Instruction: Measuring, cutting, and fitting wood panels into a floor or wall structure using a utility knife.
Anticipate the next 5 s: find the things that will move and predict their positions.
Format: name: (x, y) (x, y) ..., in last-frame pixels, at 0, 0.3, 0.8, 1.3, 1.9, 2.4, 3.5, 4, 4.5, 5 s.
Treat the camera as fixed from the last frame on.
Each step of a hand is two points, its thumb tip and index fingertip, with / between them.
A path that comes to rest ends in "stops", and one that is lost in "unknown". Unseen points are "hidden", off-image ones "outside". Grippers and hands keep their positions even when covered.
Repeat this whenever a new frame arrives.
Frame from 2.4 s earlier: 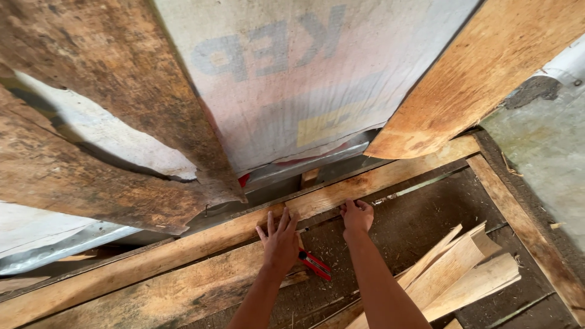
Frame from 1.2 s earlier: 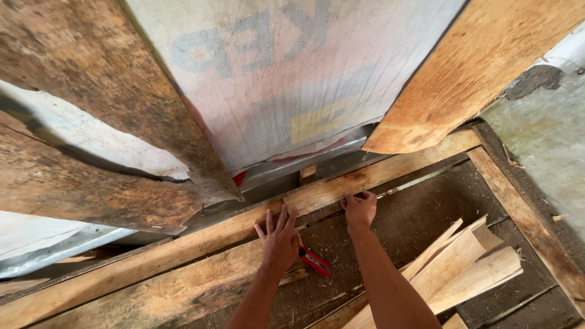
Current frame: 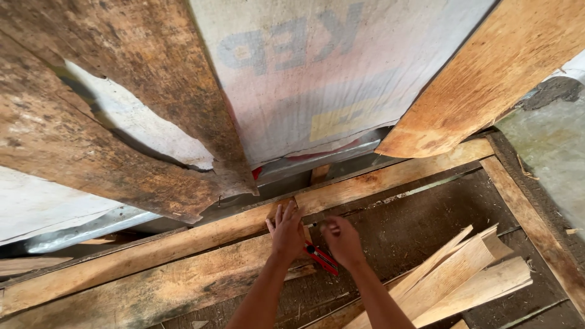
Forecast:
red utility knife: (321, 259) (307, 253) (300, 258) (307, 252) (254, 301) outside (172, 306) (183, 299) (189, 293) (212, 297)
left hand: (301, 225)/(303, 210) (281, 225)/(283, 207) (260, 264)/(255, 247) (244, 301)/(237, 282) outside outside outside outside outside outside/(58, 324)
right hand: (327, 226)/(330, 214) (309, 254)/(318, 236) (301, 264)/(304, 251) (307, 262)/(314, 249) (245, 308)/(261, 294) outside/(170, 324) (158, 314)/(176, 296) (170, 302)/(182, 288) (180, 295)/(188, 290) (200, 298)/(213, 287)

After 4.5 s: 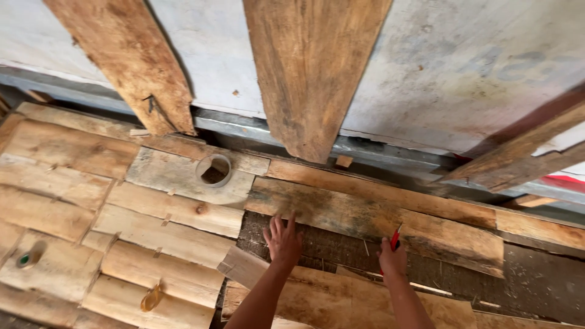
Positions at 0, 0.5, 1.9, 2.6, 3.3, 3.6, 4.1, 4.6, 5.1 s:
red utility knife: (394, 241) (411, 255) (406, 256) (386, 250) (385, 250) (377, 250) stops
left hand: (300, 234)/(290, 211) (330, 233)/(329, 206) (332, 235)/(330, 208) (334, 235)/(331, 206) (337, 232)/(330, 206) stops
right hand: (386, 239)/(386, 239) (403, 249)/(407, 248) (401, 250)/(416, 250) (382, 252)/(400, 239) (379, 250)/(398, 237) (373, 252)/(389, 236) stops

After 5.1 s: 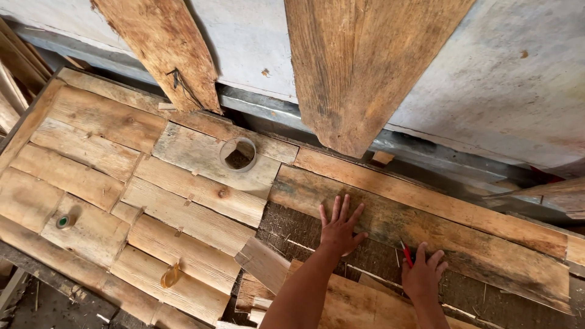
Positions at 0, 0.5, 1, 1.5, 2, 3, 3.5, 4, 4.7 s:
red utility knife: (408, 256) (408, 256) (409, 257) (413, 258) (413, 272) (391, 310) (400, 323) (364, 318) (261, 263)
pile of thin veneer sheets: (366, 311) (366, 311) (366, 311) (366, 311) (366, 311) outside outside outside outside
left hand: (367, 234)/(362, 203) (366, 234)/(361, 203) (366, 235)/(361, 203) (358, 220)/(357, 201) (373, 254)/(370, 232) (295, 272)/(279, 254) (321, 293)/(309, 274) (287, 297)/(283, 280) (218, 225)/(221, 211)
right hand: (403, 261)/(424, 242) (403, 260)/(424, 241) (403, 262)/(425, 243) (407, 260)/(428, 243) (410, 273)/(428, 255) (391, 320)/(398, 297) outside/(406, 311) (361, 325)/(371, 309) (249, 266)/(263, 265)

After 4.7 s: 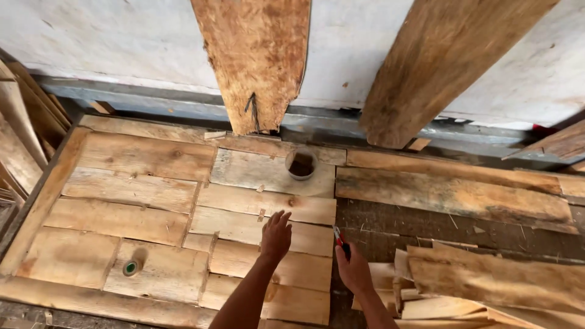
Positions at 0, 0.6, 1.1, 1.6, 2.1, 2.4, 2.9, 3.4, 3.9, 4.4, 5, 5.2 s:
red utility knife: (342, 244) (334, 247) (313, 218) (296, 212) (296, 211) (296, 210) (295, 210) (295, 211) (295, 211) (294, 211) (295, 217) (294, 221)
left hand: (290, 227)/(288, 214) (287, 220)/(287, 199) (286, 222)/(287, 201) (287, 218)/(286, 200) (286, 214)/(287, 201) (286, 213)/(288, 200) (285, 214)/(289, 196) (287, 218)/(288, 197) (287, 217)/(290, 196) (283, 215)/(289, 197) stops
right hand: (336, 248)/(341, 247) (326, 250)/(332, 250) (312, 227)/(319, 213) (296, 224)/(301, 199) (296, 225)/(302, 199) (295, 223)/(302, 199) (291, 223)/(300, 198) (293, 222)/(301, 200) (291, 221)/(301, 199) (290, 221)/(300, 198) (291, 229)/(300, 206) (290, 232)/(300, 208)

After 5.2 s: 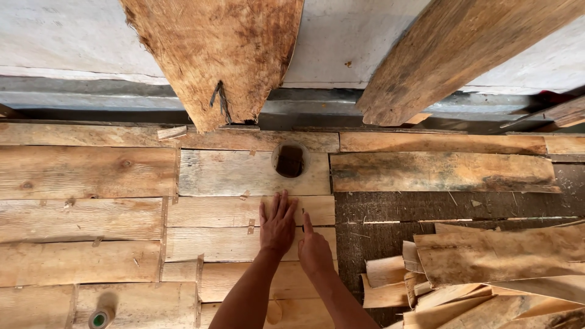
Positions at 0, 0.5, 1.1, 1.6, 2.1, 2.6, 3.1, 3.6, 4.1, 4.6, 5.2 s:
red utility knife: (303, 227) (305, 235) (313, 231) (314, 218) (307, 214) (305, 213) (303, 214) (304, 224) (306, 234) (308, 216) (305, 215)
left hand: (290, 218)/(294, 197) (292, 218)/(295, 198) (292, 220)/(294, 199) (297, 229)/(294, 199) stops
right hand: (301, 240)/(308, 210) (303, 250)/(309, 221) (312, 245)/(318, 218) (313, 227)/(318, 202) (306, 224)/(310, 199) (304, 225)/(309, 198) (300, 225)/(308, 198) (303, 238)/(309, 210) (306, 252)/(309, 223) (307, 227)/(311, 202) (302, 227)/(308, 201)

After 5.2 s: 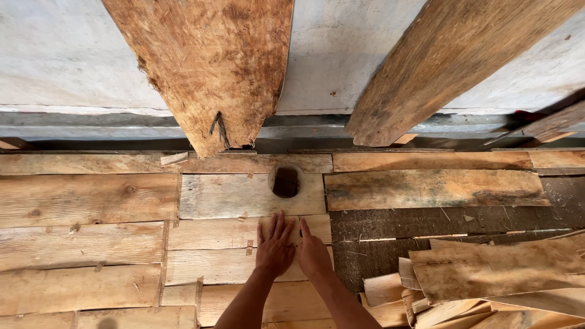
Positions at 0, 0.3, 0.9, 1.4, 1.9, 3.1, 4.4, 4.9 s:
red utility knife: (302, 232) (303, 232) (301, 233) (300, 235) (300, 251) (309, 277) (314, 283) (314, 283)
small square veneer piece: hidden hidden hidden hidden (314, 228) (314, 228) (333, 228) (333, 228)
right hand: (300, 244)/(304, 218) (301, 243)/(307, 217) (298, 244)/(304, 218) (299, 249)/(305, 221) (302, 271)/(304, 242) (315, 270)/(324, 258) (328, 236)/(328, 231) (312, 249)/(312, 247)

